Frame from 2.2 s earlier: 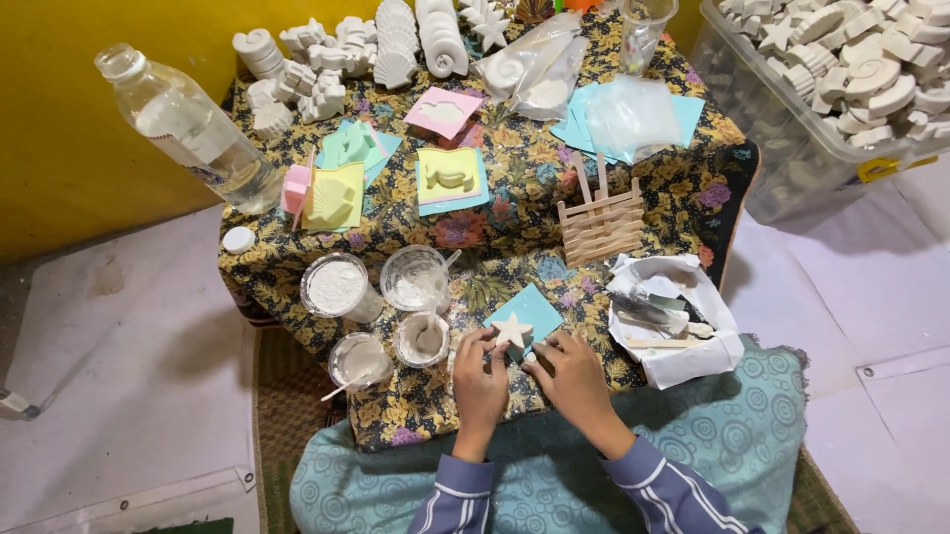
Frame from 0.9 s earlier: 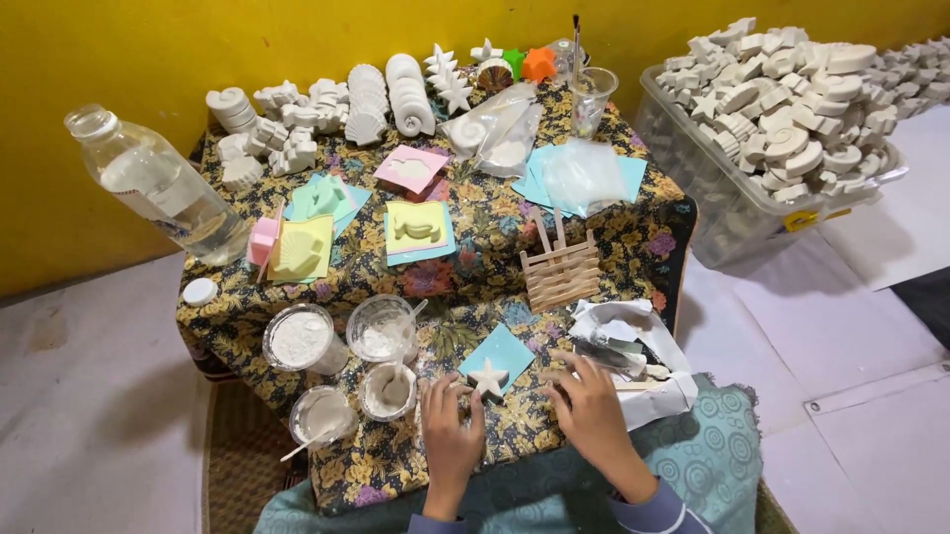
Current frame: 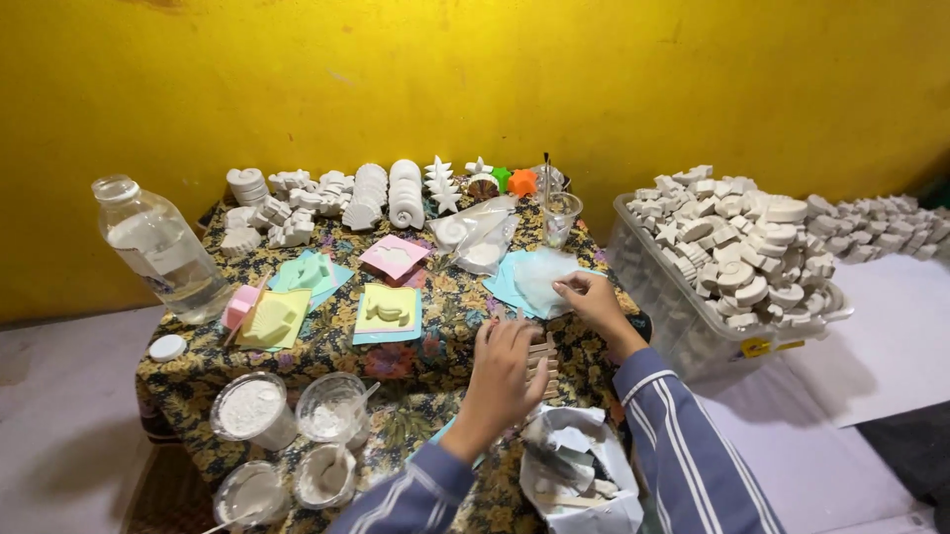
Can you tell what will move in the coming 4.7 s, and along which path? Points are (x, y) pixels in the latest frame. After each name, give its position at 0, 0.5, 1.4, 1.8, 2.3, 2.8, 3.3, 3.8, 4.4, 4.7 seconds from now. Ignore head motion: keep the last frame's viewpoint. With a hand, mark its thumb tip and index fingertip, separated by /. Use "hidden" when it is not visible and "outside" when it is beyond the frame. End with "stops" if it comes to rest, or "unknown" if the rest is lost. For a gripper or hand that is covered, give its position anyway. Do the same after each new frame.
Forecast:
clear plastic bag: (546, 279) (576, 266) (612, 382) (500, 455) (433, 482) (439, 503) (441, 492) (433, 486) (415, 497) (413, 495)
left hand: (544, 362)/(541, 336) (585, 306)/(585, 282) (621, 441)/(588, 317) (506, 519)/(493, 460) (447, 499)/(441, 507) (446, 483)/(452, 491) (443, 475)/(446, 483) (450, 482)/(456, 461) (404, 474)/(416, 465) (399, 472)/(410, 466)
right hand: (550, 284)/(552, 282) (602, 267)/(598, 273) (655, 378)/(656, 391) (520, 419)/(513, 437) (496, 423)/(466, 423) (498, 511)/(495, 525) (516, 523)/(513, 503) (477, 523)/outside (437, 502)/(454, 452) (433, 495)/(446, 458)

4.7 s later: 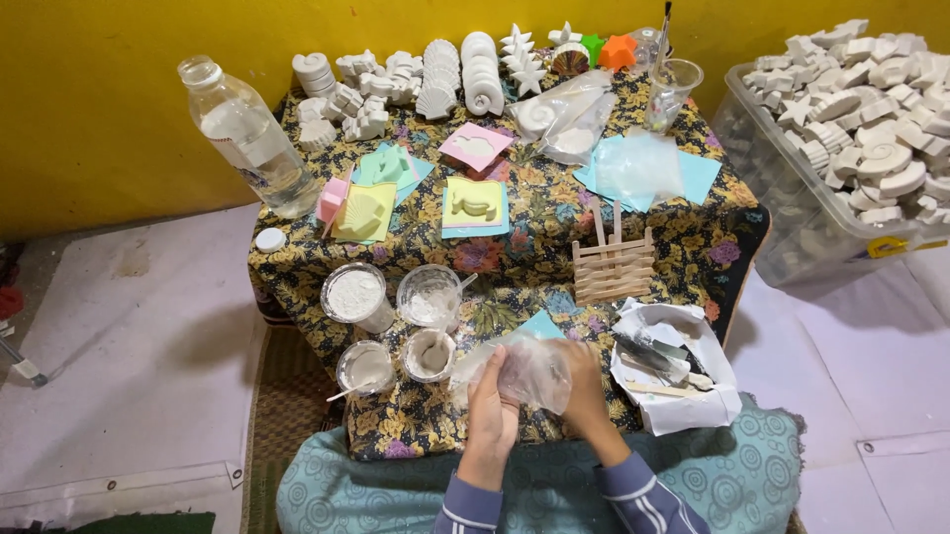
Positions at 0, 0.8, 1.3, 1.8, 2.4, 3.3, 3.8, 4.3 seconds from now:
white plaster star: hidden (586, 390) (576, 391) (575, 374) (567, 346) (565, 344) (565, 373) (572, 375)
clear plastic bag: (520, 372) (533, 377) (544, 376) (548, 371) (545, 325) (553, 339) (581, 366) (612, 333)
left hand: (502, 352)/(511, 348) (521, 355)/(532, 349) (536, 361)/(545, 355) (537, 366)/(551, 355) (564, 380)/(555, 381) (557, 357)/(560, 372) (557, 346)/(559, 360) (559, 388)/(552, 368)
right hand: (529, 374)/(540, 343) (591, 414)/(594, 368) (579, 415)/(582, 378) (569, 397)/(587, 350) (556, 357)/(579, 333) (570, 355)/(594, 338) (582, 415)/(598, 310) (578, 370)/(579, 351)

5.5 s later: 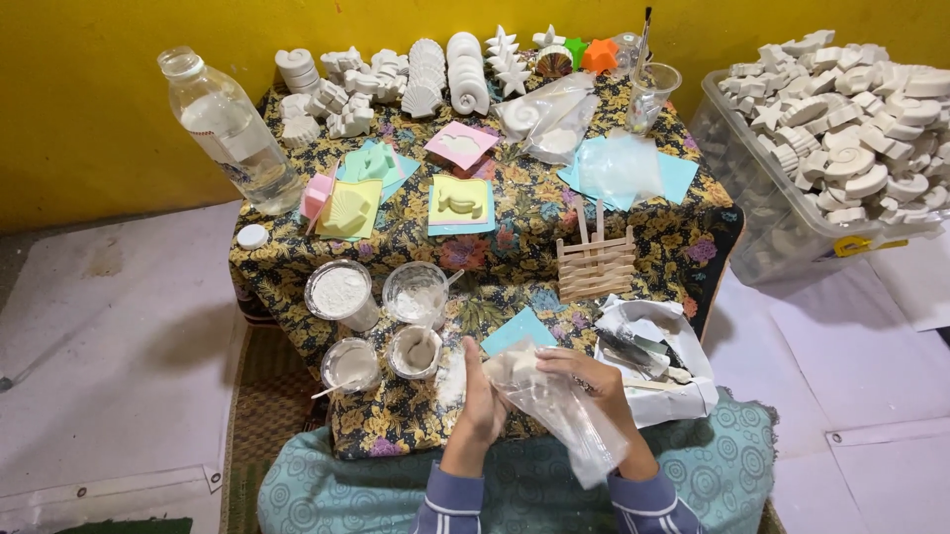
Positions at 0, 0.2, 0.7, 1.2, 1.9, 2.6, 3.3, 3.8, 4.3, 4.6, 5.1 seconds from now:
white plaster star: (518, 366) (521, 354) (513, 347) (510, 350) (541, 372) hidden hidden (532, 338) (534, 342) stops
clear plastic bag: (561, 408) (570, 379) (558, 353) (549, 357) (577, 362) hidden hidden (571, 322) (568, 329) (577, 334) (582, 338)
thin wooden stick: hidden hidden hidden hidden hidden hidden (637, 61) (718, 37) (692, 300) (667, 309) (583, 360)
left hand: (465, 340)/(541, 345) (515, 355)/(509, 338) (509, 359)/(497, 321) (512, 365)/(502, 328) (543, 382)/(534, 370) unknown
right hand: (549, 392)/(540, 368) (577, 374)/(571, 331) (622, 370)/(637, 344) (592, 372)/(591, 385) (617, 353)/(609, 325) (636, 30)/(664, 27) (642, 47)/(642, 39) (763, 37)/(767, 41) (758, 297)/(755, 293) (727, 299)/(723, 291) (635, 342)/(619, 351)

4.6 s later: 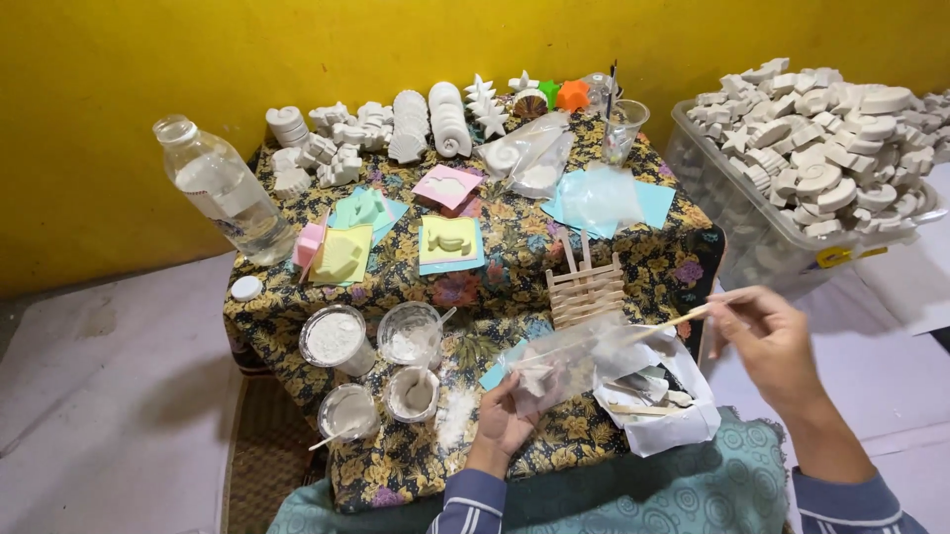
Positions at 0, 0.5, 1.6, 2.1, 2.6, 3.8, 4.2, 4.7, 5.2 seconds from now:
clear plastic bag: (572, 360) (576, 364) hidden (575, 378) (569, 361) (560, 349) (568, 355) (548, 350) (560, 339)
thin wooden stick: (653, 329) (579, 386) hidden (564, 411) (559, 392) hidden hidden (574, 364) (572, 358)
right hand: (709, 315)/(704, 308) (627, 364)/(613, 374) (626, 115)/(625, 108) (632, 112)/(630, 108) (625, 290)/(633, 290) (605, 350)/(610, 358) (605, 348)/(601, 340) (585, 379)/(581, 383) (574, 352)/(573, 356)

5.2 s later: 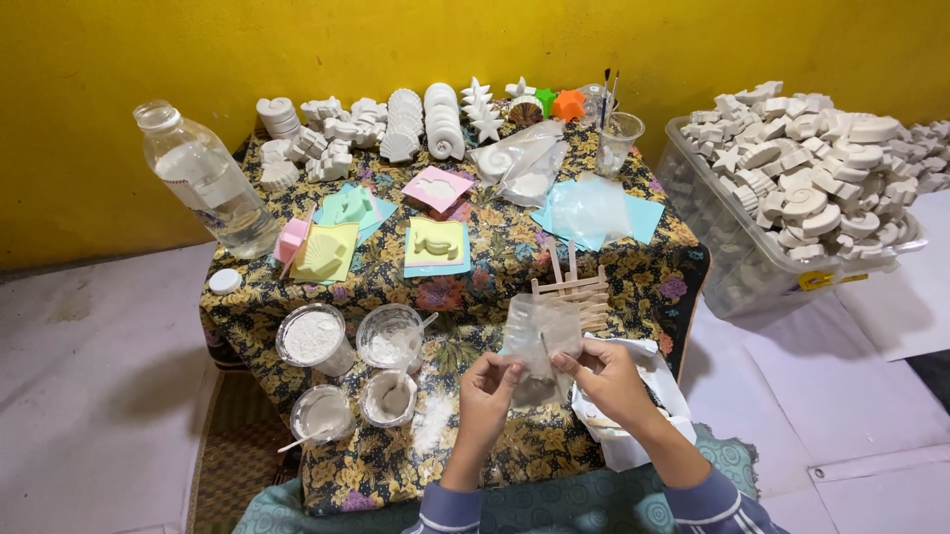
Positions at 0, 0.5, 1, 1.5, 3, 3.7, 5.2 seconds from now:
clear plastic bag: (540, 346) (532, 361) (533, 366) (532, 370) (540, 371) (535, 369) (507, 166)
thin wooden stick: (551, 365) (538, 366) hidden hidden hidden hidden (499, 186)
left hand: (520, 364)/(521, 370) (515, 353)/(516, 358) (521, 363)/(517, 355) (520, 363)/(518, 362) (517, 360)/(520, 360) (531, 350)/(533, 355) (507, 393)/(506, 399)
right hand: (554, 359)/(552, 362) (554, 347)/(560, 356) (550, 341)/(552, 349) (551, 342)/(551, 346) (556, 355)/(560, 357) (557, 359)/(534, 353) (510, 157)/(523, 173)

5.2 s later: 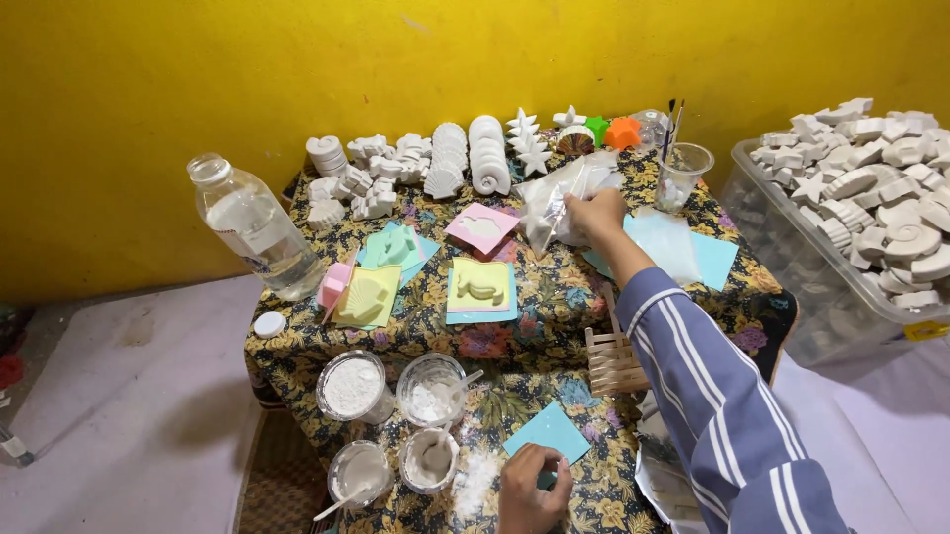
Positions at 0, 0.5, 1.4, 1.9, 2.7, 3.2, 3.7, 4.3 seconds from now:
pink silicone mold with plaster: (481, 227) (481, 227) (495, 325) (553, 441) (570, 450) (572, 453) (575, 479) hidden
light blue card: hidden hidden hidden hidden (653, 264) (652, 222) (572, 412) (566, 458)
left hand: (563, 460)/(561, 466) (565, 454)/(562, 470) (515, 433)/(535, 403) (526, 438)/(559, 428) (550, 440)/(575, 435) (555, 443)/(582, 433) (548, 441)/(573, 443) (559, 451)/(582, 450)
right hand: (565, 195)/(580, 212) (505, 252)/(498, 226) (512, 321)/(508, 332) (644, 311)/(637, 299) (662, 296)/(647, 285) (687, 237)/(684, 236) (599, 455)/(601, 457) (560, 516)/(548, 446)

